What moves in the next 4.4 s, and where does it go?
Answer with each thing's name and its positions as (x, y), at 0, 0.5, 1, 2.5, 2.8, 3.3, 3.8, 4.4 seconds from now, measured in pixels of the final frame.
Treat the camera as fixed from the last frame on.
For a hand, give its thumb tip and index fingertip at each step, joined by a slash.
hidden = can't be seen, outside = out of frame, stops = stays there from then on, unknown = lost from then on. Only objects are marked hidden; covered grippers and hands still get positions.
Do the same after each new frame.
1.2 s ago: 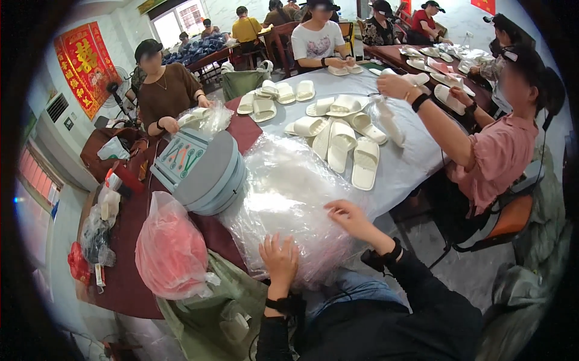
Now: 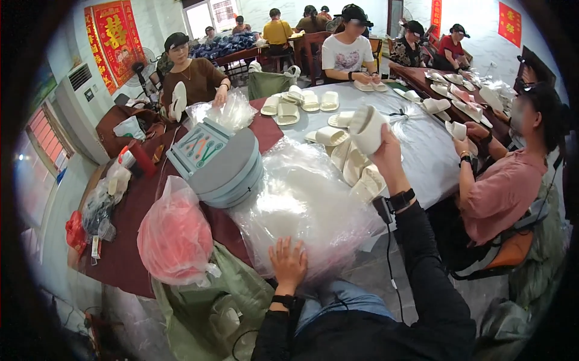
white slide slipper: (362, 126) (281, 210) (280, 215) (318, 250) (329, 270) (368, 238) (352, 223) (321, 212)
white slide slipper: (371, 134) (316, 232) (315, 228) (333, 286) (355, 301) (353, 268) (326, 238) (307, 238)
clear plastic bag: (303, 209) (303, 209) (303, 209) (303, 209) (303, 209) (309, 215) (311, 214) (315, 225)
left hand: (308, 251)/(304, 241) (311, 250)/(305, 236) (311, 253)/(304, 236) (301, 260)/(297, 247) (294, 232)/(294, 223) (294, 242)/(296, 229) (303, 247)/(307, 233) (301, 253)/(310, 244)
right hand: (389, 128)/(380, 126) (304, 226)/(312, 203) (289, 224)/(288, 220) (338, 267)/(331, 264) (361, 271)/(343, 274) (368, 246)/(350, 239) (335, 231)/(337, 215) (310, 238)/(311, 219)

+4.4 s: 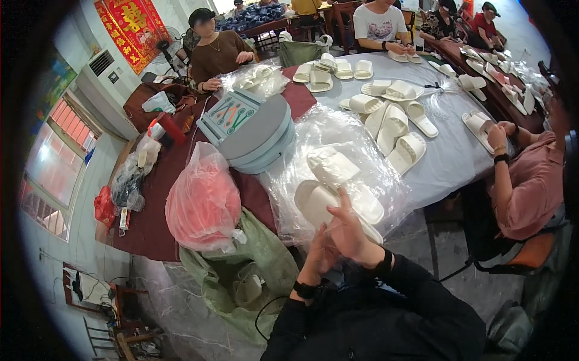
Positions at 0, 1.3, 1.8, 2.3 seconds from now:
white slide slipper: (345, 182) (314, 195) (271, 244) (242, 281)
white slide slipper: (329, 209) (302, 213) (273, 269) (242, 290)
clear plastic bag: (337, 194) (300, 217) (287, 256) (239, 284)
left hand: (323, 225)/(333, 216) (310, 257)/(295, 232) (299, 265)/(289, 258) (307, 278)/(297, 269)
right hand: (332, 209)/(335, 190) (360, 212)/(349, 198) (351, 243)/(338, 236) (262, 288)/(249, 261)

